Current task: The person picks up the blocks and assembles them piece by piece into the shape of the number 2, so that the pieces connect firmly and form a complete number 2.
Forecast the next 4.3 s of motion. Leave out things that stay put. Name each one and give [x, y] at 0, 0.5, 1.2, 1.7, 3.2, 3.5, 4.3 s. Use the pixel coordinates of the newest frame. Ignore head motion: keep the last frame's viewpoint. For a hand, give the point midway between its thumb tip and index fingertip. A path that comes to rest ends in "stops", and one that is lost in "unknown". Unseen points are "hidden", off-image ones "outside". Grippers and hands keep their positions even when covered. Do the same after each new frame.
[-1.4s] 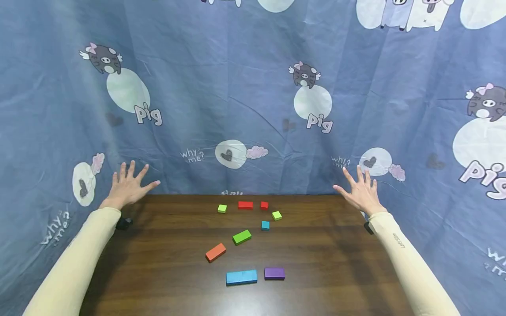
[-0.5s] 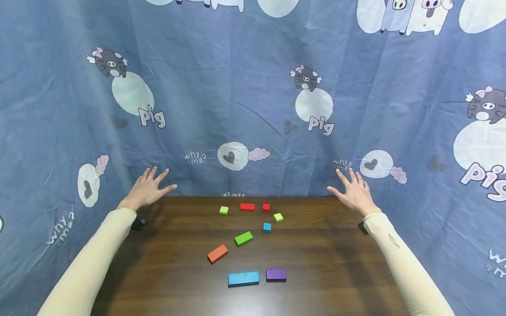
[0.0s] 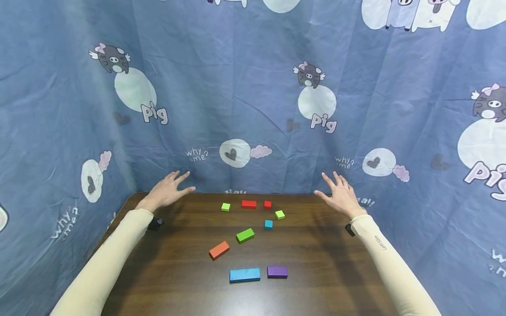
left hand: [184, 180] [198, 194] [215, 228] [225, 254] [233, 272] stops
right hand: [311, 183] [295, 193] [268, 224] [254, 253] [250, 270] [249, 270] [246, 268]

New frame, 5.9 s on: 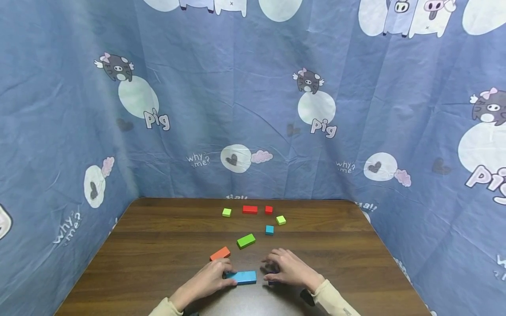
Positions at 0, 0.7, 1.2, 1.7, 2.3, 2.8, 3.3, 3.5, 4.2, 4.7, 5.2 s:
purple block: [274, 276] [278, 278] [278, 278] [279, 275] [281, 272] [276, 272] [270, 274] [267, 274] stops
right hand: [256, 268] [268, 274] [269, 276] [270, 273] [272, 270] [267, 270] [261, 271] [257, 272] [255, 272] [253, 272] [247, 273]

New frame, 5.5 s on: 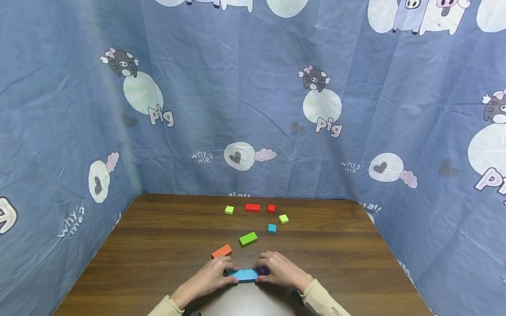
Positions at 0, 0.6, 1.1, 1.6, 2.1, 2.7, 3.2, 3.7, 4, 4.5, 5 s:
left hand: [232, 274] [232, 273] [232, 273] [230, 258] [221, 247] [218, 248] [217, 250] [218, 250] [219, 249] [221, 251] [223, 251]

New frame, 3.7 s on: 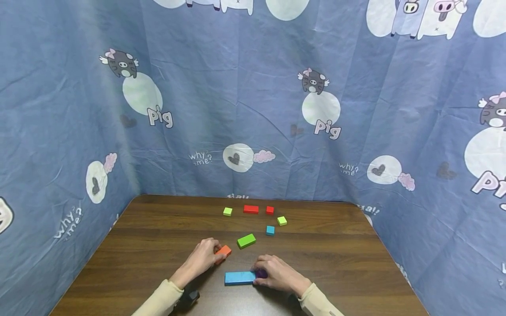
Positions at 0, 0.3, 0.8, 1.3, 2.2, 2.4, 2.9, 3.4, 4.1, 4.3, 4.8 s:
orange block: [223, 253] [224, 254] [224, 254] [226, 256] [230, 260] stops
left hand: [216, 252] [218, 251] [219, 252] [221, 253] [225, 258] stops
right hand: [245, 275] [245, 276] [245, 275] [245, 275] [245, 275] [245, 275] [245, 276] [245, 275] [255, 253] [260, 246] [266, 235]

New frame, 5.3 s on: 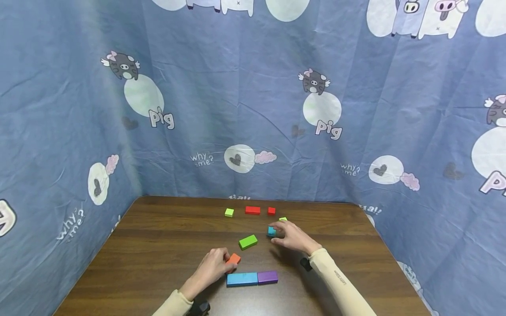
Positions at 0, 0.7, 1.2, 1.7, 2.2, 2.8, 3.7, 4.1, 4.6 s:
right hand: [263, 232] [248, 233] [245, 236] [245, 238] [246, 237] [246, 237] [242, 240] [240, 242] [238, 243]

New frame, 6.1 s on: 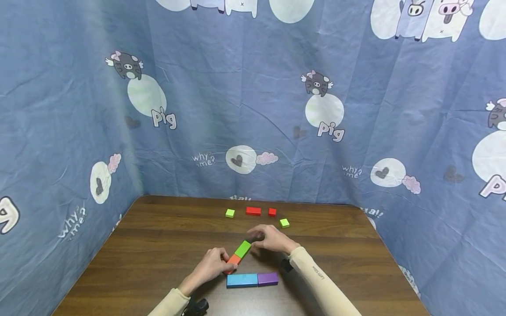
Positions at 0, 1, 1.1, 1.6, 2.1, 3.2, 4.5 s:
right hand: [243, 238] [267, 221] [268, 221] [272, 223] [270, 225] [268, 231] [267, 232]

